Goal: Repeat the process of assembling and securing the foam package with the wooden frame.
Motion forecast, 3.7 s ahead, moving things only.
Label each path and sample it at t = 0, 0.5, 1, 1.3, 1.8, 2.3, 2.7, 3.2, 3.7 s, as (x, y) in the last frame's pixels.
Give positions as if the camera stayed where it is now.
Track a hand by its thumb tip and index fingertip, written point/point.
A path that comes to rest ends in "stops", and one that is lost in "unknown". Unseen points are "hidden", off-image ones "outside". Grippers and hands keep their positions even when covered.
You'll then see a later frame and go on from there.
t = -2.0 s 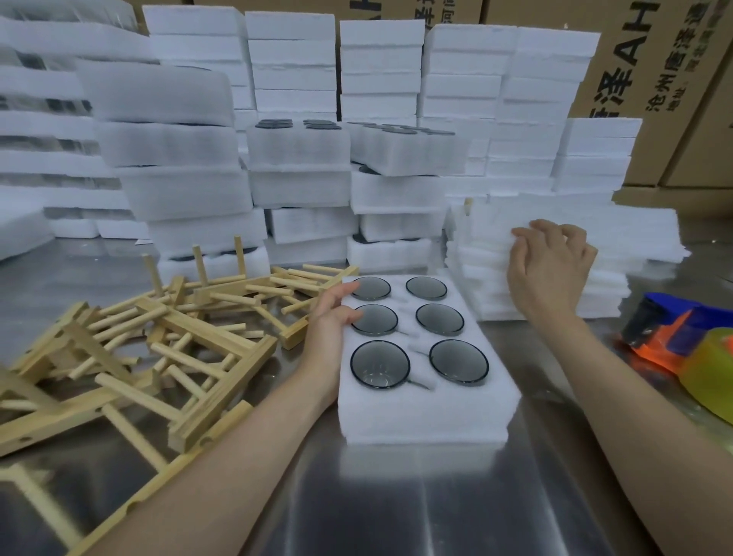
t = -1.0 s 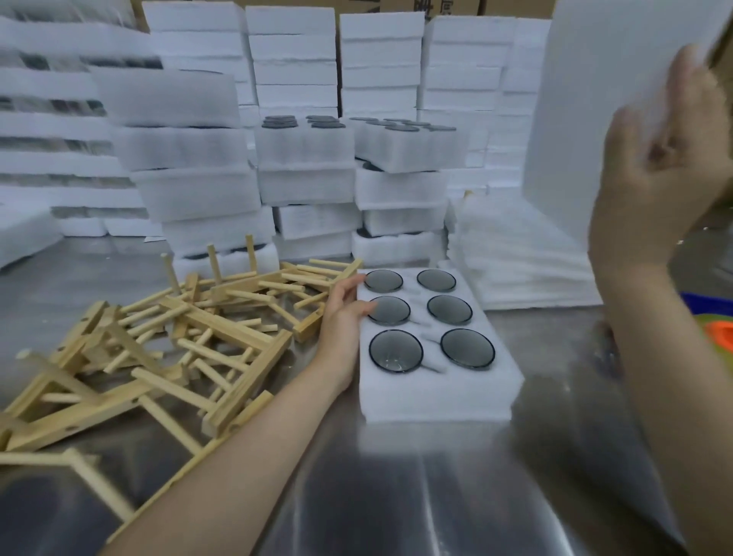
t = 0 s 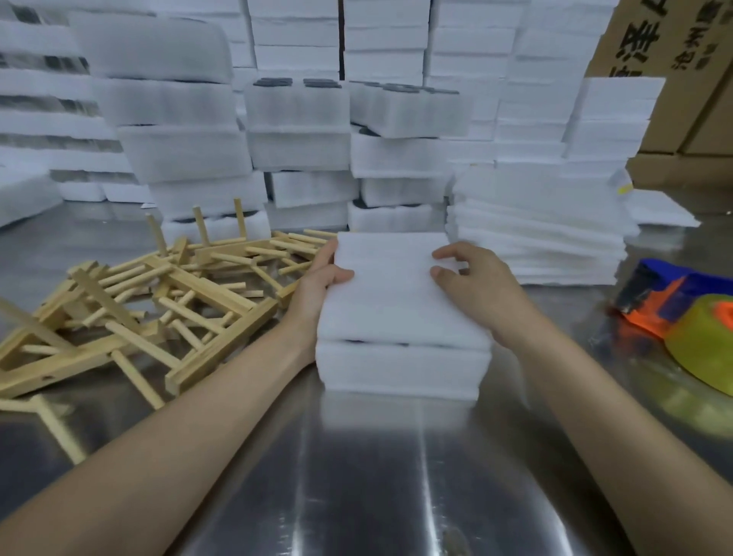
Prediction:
white foam tray with six glass cups: (401, 365) (401, 369) (406, 380) (406, 380) (406, 380) (406, 380) (406, 380) (411, 385) (396, 350)
thin white foam sheet: (399, 289) (408, 294) (405, 292) (406, 292) (411, 303) (413, 303) (416, 306) (414, 309) (400, 287)
wooden frame with three pegs: (292, 287) (292, 287) (292, 287) (298, 261) (289, 216) (353, 244) (377, 271) (393, 270) (382, 254)
left hand: (349, 276)/(355, 240) (323, 255)/(345, 253) (294, 277)/(284, 277) (300, 256)/(276, 263) (253, 218)/(261, 234) (330, 230)/(325, 242) (329, 225)/(332, 250) (334, 241)/(371, 264) (335, 258)/(346, 235)
right hand: (436, 261)/(434, 249) (435, 266)/(429, 253) (435, 266)/(427, 252) (436, 265)/(428, 252) (442, 279)/(429, 256) (440, 275)/(428, 248) (440, 266)/(422, 263) (425, 263)/(432, 236) (414, 253)/(407, 254)

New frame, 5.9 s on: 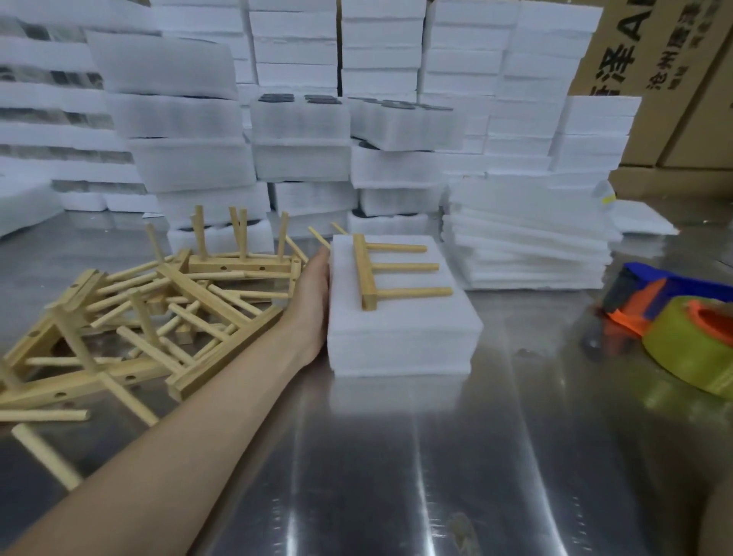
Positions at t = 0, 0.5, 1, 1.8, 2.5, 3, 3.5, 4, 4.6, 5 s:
blue and orange tape dispenser: (678, 319) hidden hidden (491, 233) (490, 215) (561, 219) (566, 208) (566, 221) (566, 222) (558, 227)

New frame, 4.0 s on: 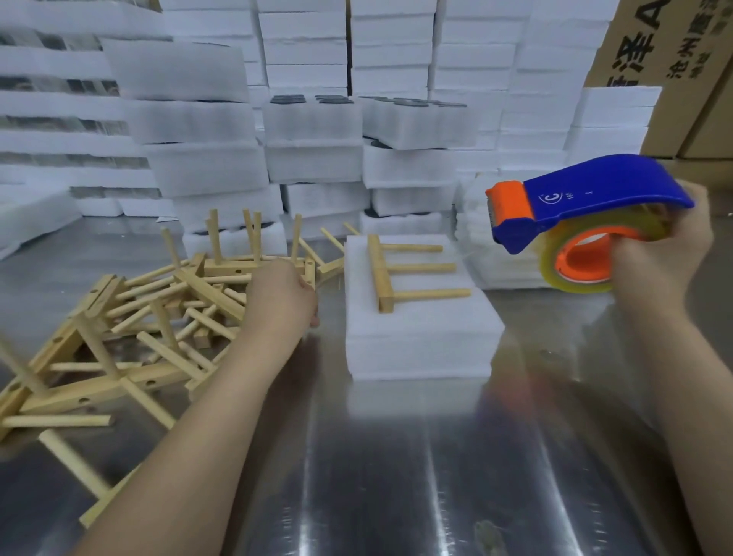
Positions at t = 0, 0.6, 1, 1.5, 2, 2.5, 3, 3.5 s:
white foam tray with six glass cups: (421, 354) (421, 354) (421, 354) (394, 352) (421, 362) (405, 364) (375, 353) (375, 353)
thin white foam sheet: (417, 285) (417, 285) (417, 285) (408, 285) (398, 292) (405, 293) (415, 291) (415, 291)
wooden frame with three pegs: (403, 271) (403, 271) (403, 271) (403, 271) (371, 266) (395, 275) (396, 272) (388, 273)
blue and orange tape dispenser: (590, 218) (597, 220) (591, 225) (593, 227) (592, 244) (599, 244) (667, 257) (680, 256)
left hand: (296, 297)/(314, 309) (327, 313)/(323, 282) (403, 245)/(397, 234) (478, 374)/(486, 373) (451, 253)/(450, 238) (436, 266)/(415, 236) (436, 263)/(414, 237) (493, 260)/(495, 276)
right hand: (598, 226)/(655, 172) (605, 221)/(661, 170) (604, 236)/(636, 187) (606, 231)/(638, 186) (600, 258)/(614, 206) (615, 269)/(615, 212) (667, 280)/(672, 224) (660, 272)/(670, 222)

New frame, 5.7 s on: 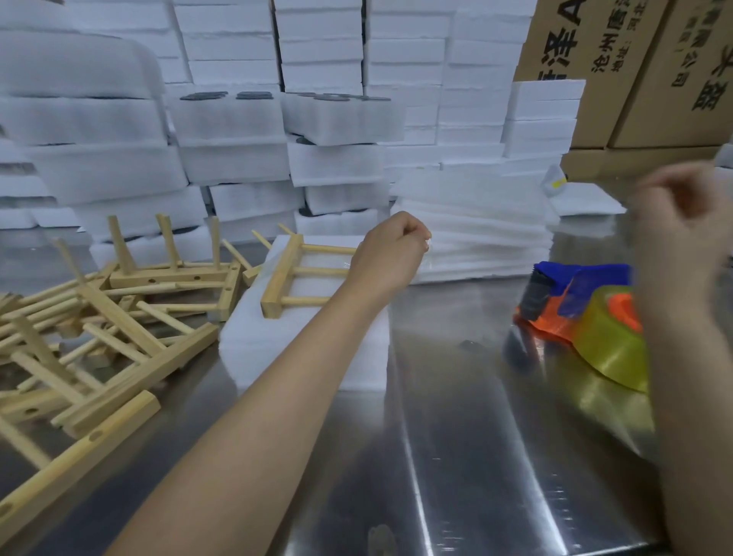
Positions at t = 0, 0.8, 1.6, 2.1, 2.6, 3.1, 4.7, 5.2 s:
white foam tray with six glass cups: (298, 355) (298, 355) (298, 355) (312, 361) (317, 361) (323, 365) hidden hidden

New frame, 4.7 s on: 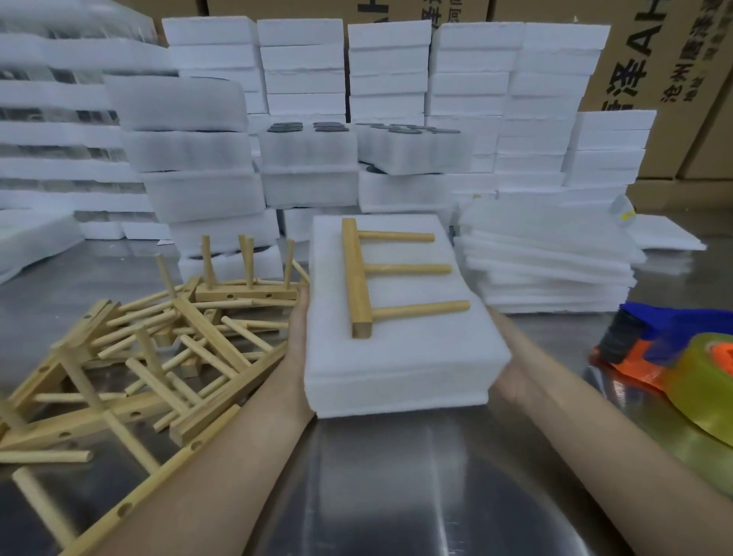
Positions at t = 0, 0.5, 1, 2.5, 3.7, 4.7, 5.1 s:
white foam tray with six glass cups: hidden hidden (489, 290) (493, 191) stops
thin white foam sheet: hidden hidden (497, 191) (497, 174) hidden (500, 179) (500, 179)
wooden frame with three pegs: hidden hidden (487, 171) (506, 164) hidden (498, 169) (498, 169)
white foam tray with six glass cups: (412, 148) (412, 148) (412, 148) (412, 148) (412, 148) (407, 358) (408, 353)

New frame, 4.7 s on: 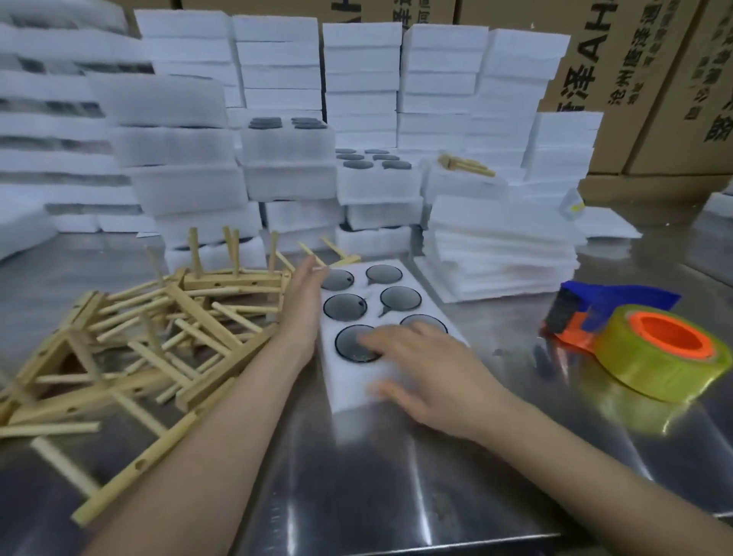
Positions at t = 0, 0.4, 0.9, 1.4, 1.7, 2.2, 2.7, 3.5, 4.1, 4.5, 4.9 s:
white foam tray with six glass cups: (384, 332) (385, 329) (385, 324) (389, 358) (389, 358) (389, 358) (389, 369) stops
thin white foam sheet: (502, 218) (504, 217) (503, 221) (382, 279) (379, 239) (387, 297) (384, 300) (385, 302) (382, 303) (381, 303) (382, 310)
wooden frame with three pegs: (323, 256) (323, 256) (323, 256) (323, 256) (323, 256) (323, 256) (323, 256) (323, 256) (304, 271) (301, 248) (329, 242)
left hand: (330, 270)/(327, 256) (332, 294)/(328, 250) (335, 283)/(346, 257) (322, 259)/(327, 253) (332, 256)/(335, 243) (320, 265)/(330, 252) (351, 293)/(356, 277) (349, 293)/(331, 273) (286, 289)/(277, 285) (271, 260)/(266, 239) (303, 237)/(306, 241)
right hand: (369, 379)/(363, 338) (479, 250)/(476, 217) (495, 238)/(484, 222) (425, 279)/(412, 271) (421, 265)/(448, 210) (432, 291)/(409, 275) (416, 291)/(400, 268) (417, 297)/(392, 284) (382, 310)/(363, 285) (381, 309)/(362, 285) (379, 311)/(384, 253)

